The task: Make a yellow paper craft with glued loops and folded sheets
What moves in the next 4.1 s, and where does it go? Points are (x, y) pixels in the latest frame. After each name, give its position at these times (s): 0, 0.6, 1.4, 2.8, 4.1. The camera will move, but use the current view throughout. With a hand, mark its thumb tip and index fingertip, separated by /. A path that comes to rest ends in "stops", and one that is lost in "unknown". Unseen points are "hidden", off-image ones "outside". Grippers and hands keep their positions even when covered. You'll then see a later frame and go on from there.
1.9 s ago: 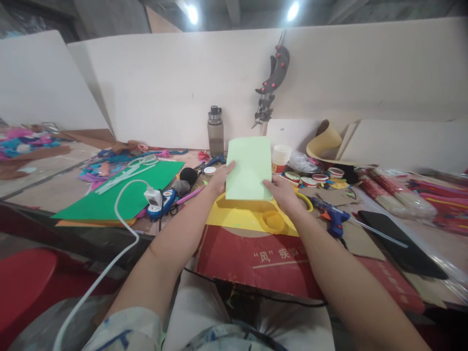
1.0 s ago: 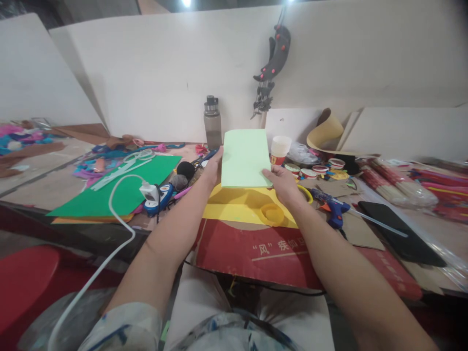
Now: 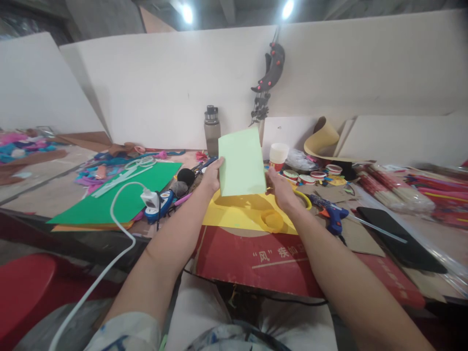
light green paper sheet: (241, 163) (251, 154) (251, 157) (242, 166) (219, 145)
yellow paper sheet: (243, 212) (243, 212) (243, 212) (243, 212) (238, 196)
left hand: (224, 158)/(229, 158) (233, 161)/(233, 156) (233, 165)/(232, 156) (230, 159)/(233, 159) (202, 148)/(209, 147)
right hand: (269, 168)/(262, 183) (267, 173)/(271, 180) (263, 178)/(265, 179) (257, 177)/(264, 187) (228, 217)/(228, 209)

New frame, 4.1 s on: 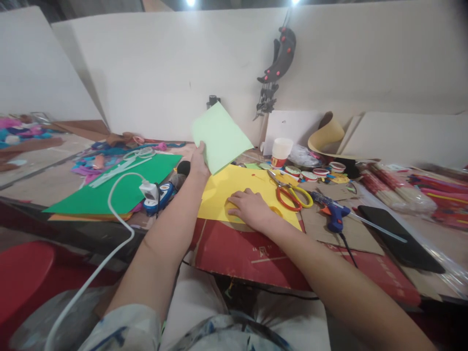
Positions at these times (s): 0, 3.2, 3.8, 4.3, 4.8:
light green paper sheet: (221, 137) (240, 201) stops
yellow paper sheet: (241, 190) (242, 173) (250, 167) (247, 168) (258, 154)
right hand: (228, 212)/(228, 204) (267, 172)/(263, 167) (269, 171)/(268, 175) (268, 169)/(266, 169) (282, 159)/(283, 160)

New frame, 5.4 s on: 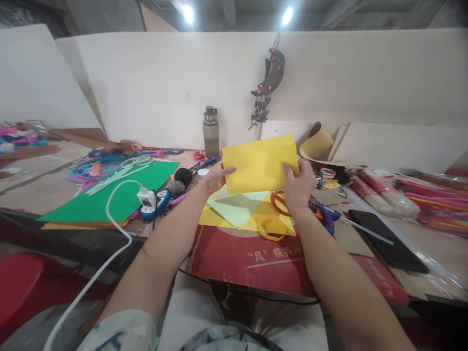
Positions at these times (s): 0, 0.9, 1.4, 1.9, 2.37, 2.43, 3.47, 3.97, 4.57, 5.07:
yellow paper sheet: (260, 166) (258, 169) (260, 168) (262, 167) (262, 166) (261, 166) (260, 167) (252, 161) (263, 155) (249, 151)
left hand: (236, 167)/(241, 161) (233, 157)/(235, 162) (231, 157)/(226, 172) (244, 165)/(241, 162) (239, 161)/(240, 161) (238, 161)/(239, 160) unknown
right hand: (285, 164)/(289, 166) (284, 163)/(288, 176) (286, 162)/(287, 173) (289, 161)/(289, 170) (288, 161)/(289, 171) (288, 161)/(289, 172) (284, 163)/(287, 174) (277, 163)/(278, 169) (233, 185)/(236, 187) (266, 168)/(266, 174)

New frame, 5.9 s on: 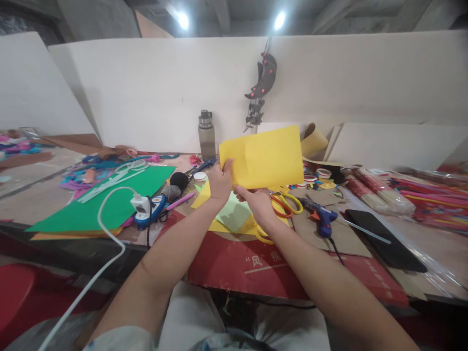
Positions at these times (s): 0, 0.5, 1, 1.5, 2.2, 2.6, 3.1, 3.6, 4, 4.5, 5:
yellow paper sheet: (262, 159) (243, 153) (242, 158) (261, 149) (259, 152) (264, 150) (275, 145) (250, 161) (261, 148) (244, 195) (237, 184)
left hand: (230, 157)/(230, 160) (216, 155)/(216, 158) (217, 157)/(217, 161) (241, 166)/(239, 163) (243, 170)/(241, 170) (237, 162)/(234, 168) (213, 155)/(217, 158) (227, 158)/(233, 159) (238, 165)/(236, 159) (232, 167)/(231, 162) (223, 169)/(219, 170)
right hand: (235, 186)/(236, 190) (258, 173)/(260, 180) (253, 173)/(258, 176) (265, 171)/(267, 175) (260, 172)/(262, 176) (264, 172)/(265, 176) (273, 167)/(273, 172) (260, 176)/(263, 182) (262, 173)/(262, 172) (258, 186)/(257, 185) (263, 184)/(267, 175)

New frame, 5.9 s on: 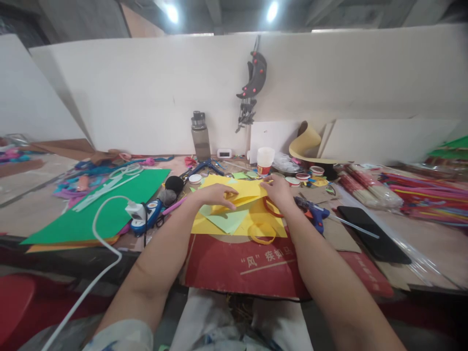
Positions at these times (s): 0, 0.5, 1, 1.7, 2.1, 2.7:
yellow paper sheet: (245, 192) (247, 191) (250, 190) (250, 191) (243, 186) (235, 174)
left hand: (235, 207)/(237, 193) (238, 205)/(241, 198) (241, 209)/(244, 192) (231, 201)/(239, 193) (222, 179)/(222, 181) (216, 167)/(213, 169)
right hand: (262, 183)/(263, 181) (263, 183)/(264, 181) (262, 184)/(265, 179) (265, 177)/(268, 180) (270, 170)/(274, 171) (306, 214)/(321, 212)

